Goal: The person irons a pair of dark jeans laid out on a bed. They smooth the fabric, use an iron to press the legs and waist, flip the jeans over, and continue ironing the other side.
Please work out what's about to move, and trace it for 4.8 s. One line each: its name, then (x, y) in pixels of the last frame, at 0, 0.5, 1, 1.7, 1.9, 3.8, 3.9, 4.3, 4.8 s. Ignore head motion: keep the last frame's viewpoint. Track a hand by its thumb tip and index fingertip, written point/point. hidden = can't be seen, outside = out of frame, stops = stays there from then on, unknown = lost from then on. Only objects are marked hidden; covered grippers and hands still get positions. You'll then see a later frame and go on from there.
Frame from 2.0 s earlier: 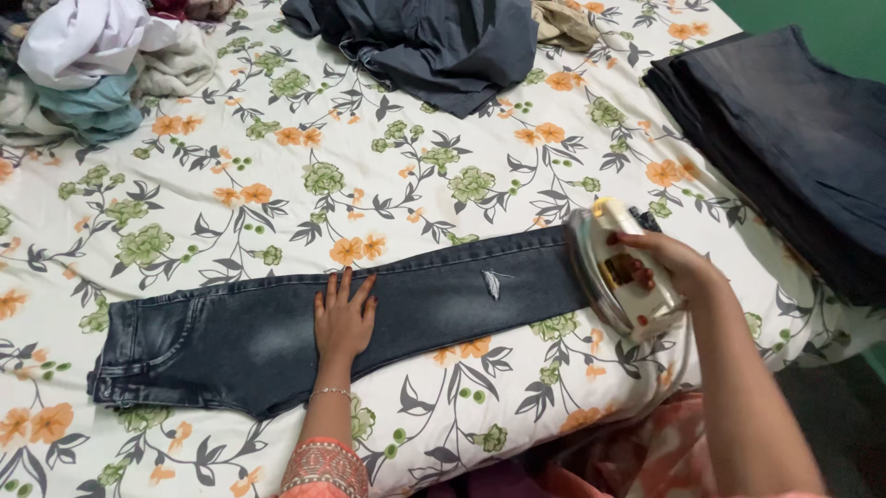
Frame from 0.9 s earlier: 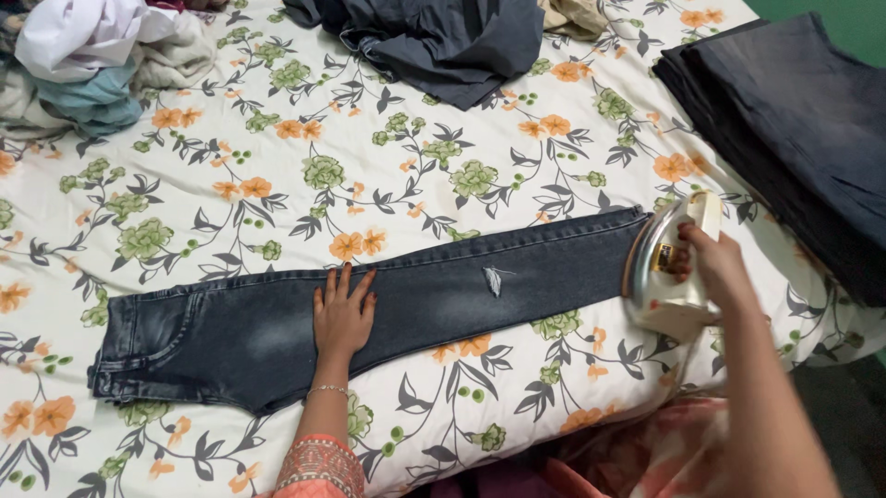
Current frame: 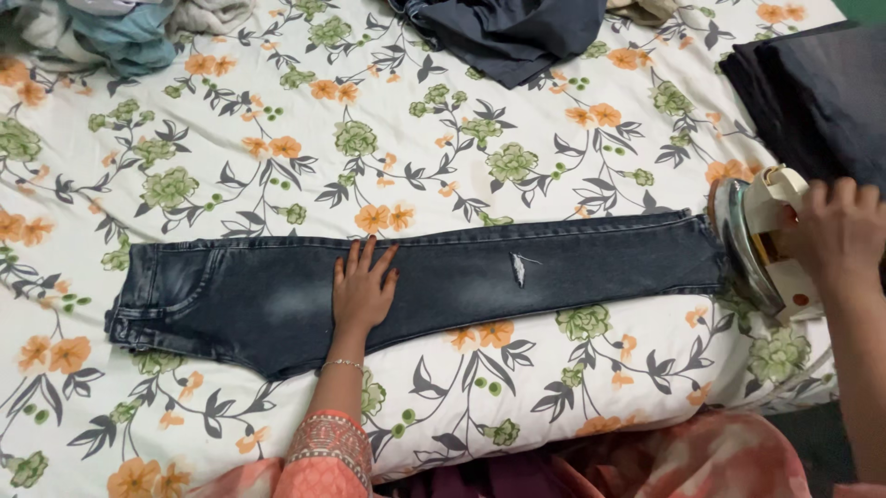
dark blue ripped jeans: (413, 286) (406, 290) (413, 290) (385, 214) (393, 277) (432, 305) (439, 306) (415, 306) (415, 306)
cream and chrome clothes iron: (770, 243) (755, 256) stops
left hand: (396, 273)/(394, 246) (377, 250)/(365, 238) (265, 274)/(268, 258) (148, 241)/(158, 231) (197, 330)/(208, 309) (131, 392)/(112, 390) (141, 393)/(119, 391) (318, 349)/(308, 320) (354, 344)/(334, 312)
right hand: (784, 214)/(810, 213) (658, 241)/(651, 218) (670, 238)/(653, 225) (736, 202)/(736, 204) (691, 300)/(685, 285) unknown

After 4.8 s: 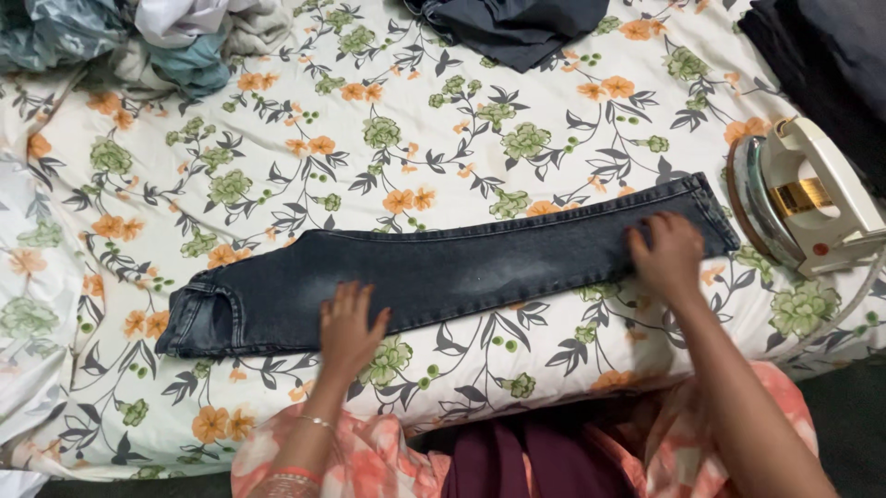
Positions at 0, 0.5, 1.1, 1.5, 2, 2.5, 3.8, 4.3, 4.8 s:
cream and chrome clothes iron: (803, 198) (803, 198) (803, 198) (803, 198) (803, 198) (803, 198) (769, 208) (781, 218) (576, 219)
left hand: (390, 312)/(372, 285) (521, 327)/(513, 292) (514, 328)/(514, 296) (507, 316)/(502, 295) (317, 239)/(316, 229) (323, 244)/(311, 225) (553, 318)/(547, 282) (550, 315)/(541, 281) (434, 300)/(423, 280)
right hand: (626, 233)/(640, 221) (525, 273)/(531, 239) (604, 234)/(628, 206) (538, 270)/(540, 235) (540, 266)/(541, 231) (533, 273)/(544, 228) (767, 171)/(801, 195) (776, 177)/(798, 194) (598, 189)/(588, 194)

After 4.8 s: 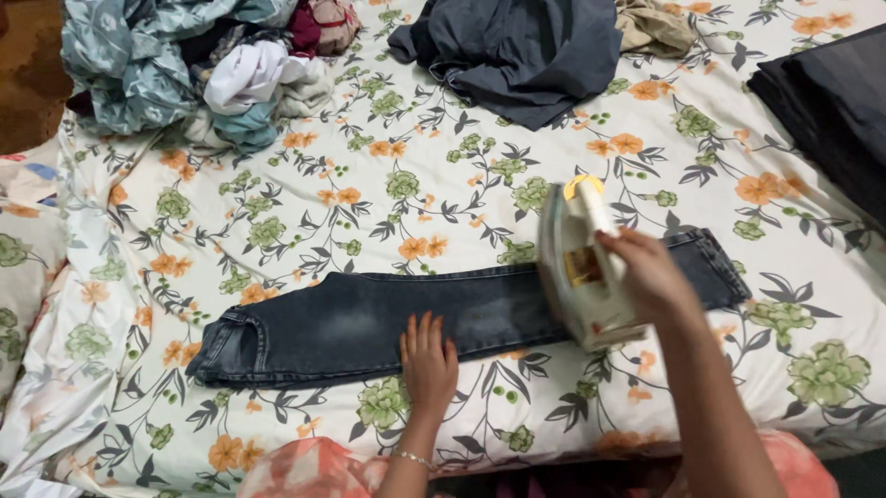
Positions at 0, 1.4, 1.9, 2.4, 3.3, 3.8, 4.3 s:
cream and chrome clothes iron: (587, 264) (543, 303) (616, 288) (663, 279) (690, 290) (693, 292) (646, 309)
left hand: (448, 338)/(439, 318) (427, 335)/(427, 309) (431, 335)/(430, 310) (434, 336)/(432, 310) (434, 335)/(431, 309) (432, 336)/(429, 311) (426, 336)/(422, 314)
right hand: (608, 236)/(599, 241) (529, 259)/(523, 273) (612, 240)/(605, 255) (666, 239)/(661, 245) (703, 253)/(698, 254) (707, 258)/(702, 259) (623, 270)/(625, 273)

